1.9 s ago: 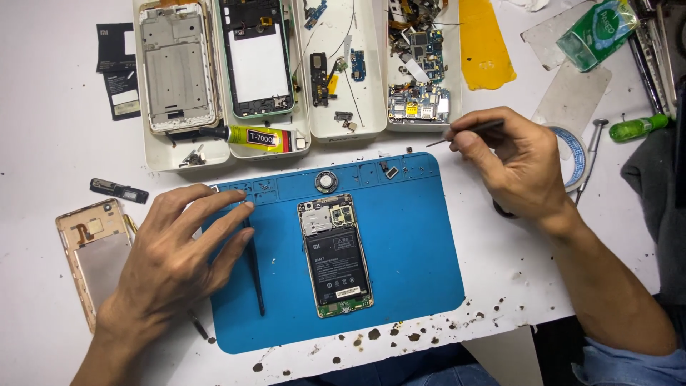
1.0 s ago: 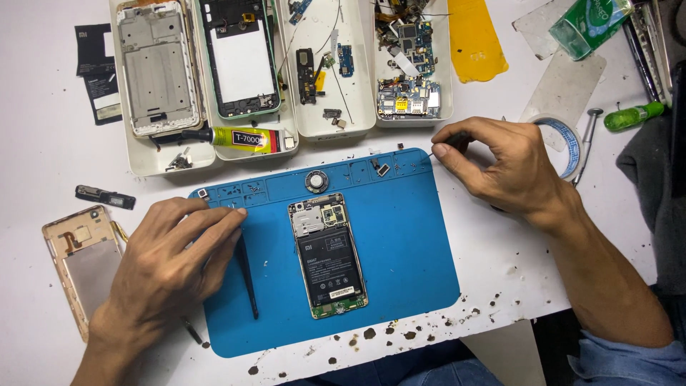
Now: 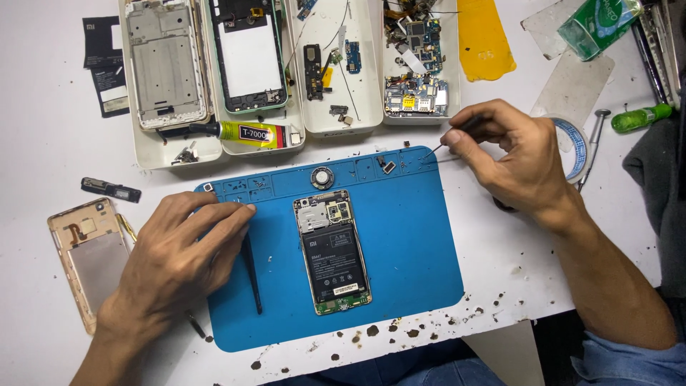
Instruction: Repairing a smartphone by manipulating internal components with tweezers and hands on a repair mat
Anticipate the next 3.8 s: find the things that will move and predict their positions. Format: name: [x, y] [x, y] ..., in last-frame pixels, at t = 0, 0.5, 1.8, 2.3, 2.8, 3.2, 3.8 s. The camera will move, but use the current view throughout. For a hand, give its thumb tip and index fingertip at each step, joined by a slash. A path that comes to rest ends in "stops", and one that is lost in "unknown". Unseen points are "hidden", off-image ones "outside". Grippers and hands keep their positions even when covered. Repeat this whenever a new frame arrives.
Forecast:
thin black precision screwdriver: [452, 137] [435, 146] [326, 208] [325, 209] [326, 208] [324, 211] [321, 217]
left hand: [247, 225]/[252, 209] [263, 234]/[282, 209] [310, 271]/[291, 213] stops
right hand: [446, 137]/[454, 119] [436, 144]/[439, 126] [321, 212]/[333, 194] [321, 212]/[332, 194] [322, 212]/[332, 195] [321, 216]/[330, 200] [319, 221]/[327, 205]

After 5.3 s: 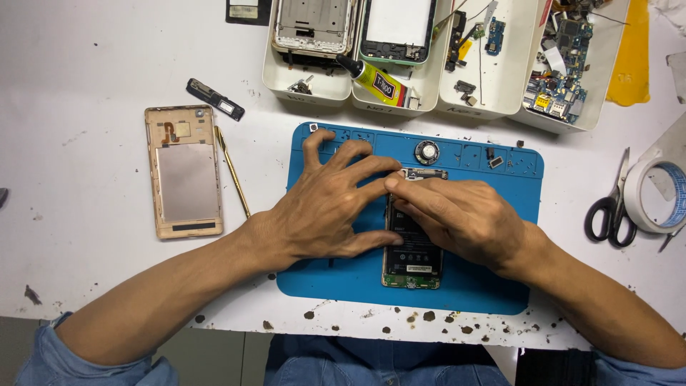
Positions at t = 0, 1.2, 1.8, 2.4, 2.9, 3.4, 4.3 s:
thin black precision screwdriver: hidden hidden hidden hidden [453, 172] [466, 164] [493, 146]
right hand: [406, 206]/[396, 185] [408, 214]/[409, 205] [407, 211]/[408, 200] [404, 210]/[409, 199] [458, 171]/[442, 158] [438, 190]/[430, 170] [486, 161]/[463, 146]

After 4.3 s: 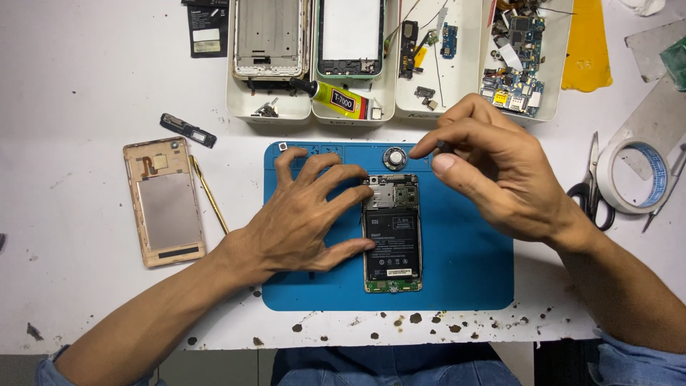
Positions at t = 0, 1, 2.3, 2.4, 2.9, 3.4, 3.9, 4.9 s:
thin black precision screwdriver: [442, 148] [384, 196] [379, 196] [379, 198] [381, 198] [383, 200] [384, 201] [391, 190]
left hand: [375, 247]/[367, 192] [372, 246]/[363, 196] [367, 242]/[367, 194] [368, 243]/[366, 194] [367, 241]/[365, 194] [368, 242]/[364, 194] [369, 243]/[363, 195] [358, 224]/[358, 188]
right hand: [437, 163]/[416, 151] [383, 195]/[385, 186] [380, 197]/[384, 184] [379, 200]/[383, 187] [382, 201]/[383, 190] [382, 205]/[384, 194] [382, 208]/[382, 198] [393, 189]/[393, 178]

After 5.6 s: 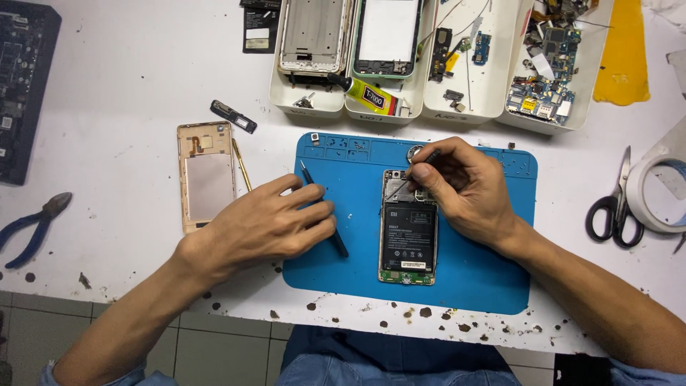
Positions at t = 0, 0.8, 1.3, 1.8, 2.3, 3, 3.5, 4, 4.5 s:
thin black precision screwdriver: [414, 175] [412, 174] [411, 174] [412, 173] [417, 170] [420, 167] [422, 166] [422, 166] [426, 159]
black tweezers: [324, 210] [323, 177] [333, 187] [334, 186] [329, 183] [329, 177] [330, 178] [330, 178] [328, 170]
left hand: [322, 220]/[328, 223] [324, 186]/[312, 180] [326, 192]/[340, 179] [330, 189]/[344, 182] [327, 185]/[341, 179] [328, 181]/[340, 174] [329, 184]/[341, 176] [327, 183]/[342, 179] [323, 174]/[335, 168]
right hand: [415, 168]/[412, 160] [415, 166]/[411, 157] [417, 169]/[418, 157] [419, 164]/[418, 157] [421, 163]/[425, 161] [425, 155]/[430, 160] [427, 153]/[432, 157] [428, 152]/[433, 157] [430, 153]/[430, 149]

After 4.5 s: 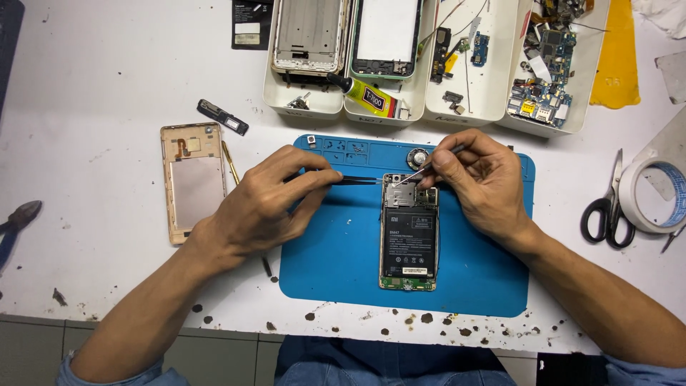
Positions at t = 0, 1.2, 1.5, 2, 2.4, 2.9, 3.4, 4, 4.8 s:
thin black precision screwdriver: [430, 164] [422, 170] [423, 170] [422, 170] [423, 171] [430, 167] [432, 165] [437, 162] [443, 155]
black tweezers: [334, 179] [337, 185] [338, 184] [338, 185] [337, 185] [337, 186] [333, 179] [326, 160] [338, 155]
left hand: [326, 181]/[339, 176] [330, 188]/[343, 182] [329, 189]/[343, 181] [330, 189]/[342, 181] [330, 189]/[341, 183] [331, 189]/[341, 181] [324, 179]/[334, 174] [323, 156]/[343, 160] [349, 153]/[357, 160]
right hand: [435, 158]/[434, 154] [429, 162]/[430, 159] [430, 161]/[433, 159] [429, 162]/[434, 163] [427, 164]/[436, 166] [438, 158]/[444, 160] [437, 162]/[437, 157] [443, 156]/[443, 153] [455, 147]/[455, 146]

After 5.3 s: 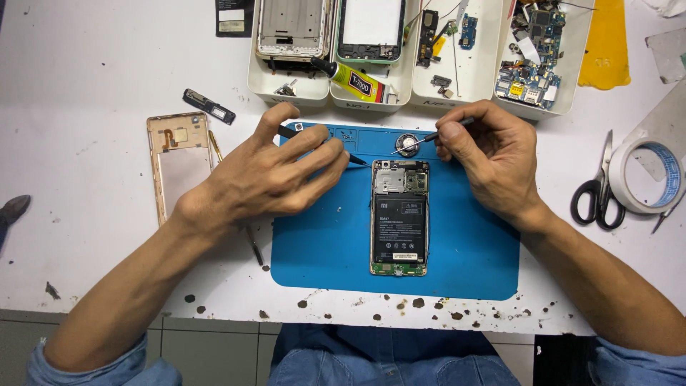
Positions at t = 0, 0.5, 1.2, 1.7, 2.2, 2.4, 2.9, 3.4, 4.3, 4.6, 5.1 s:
thin black precision screwdriver: [432, 137] [431, 137] hidden hidden hidden hidden hidden [400, 182] [395, 185] stops
black tweezers: [322, 146] [325, 143] [321, 161] [326, 171] [327, 171] [327, 171] [328, 171] [329, 171] [327, 172] [327, 172] [319, 173]
left hand: [331, 147]/[343, 150] [326, 143]/[342, 146] [315, 159]/[330, 159] [322, 172]/[333, 169] [322, 172]/[333, 167] [321, 171]/[333, 168] [320, 171]/[334, 168] [322, 173]/[334, 167] [321, 172]/[334, 169] [319, 173]/[333, 168] [319, 182]/[321, 164]
right hand: [444, 127]/[442, 125] [443, 127]/[441, 126] [408, 187]/[393, 168] [401, 189]/[381, 172] [402, 191]/[380, 173] [402, 192]/[381, 172] [403, 185]/[388, 165] [400, 176]/[396, 169] [390, 191]/[390, 185] [381, 201]/[381, 195] [379, 198]/[376, 190]

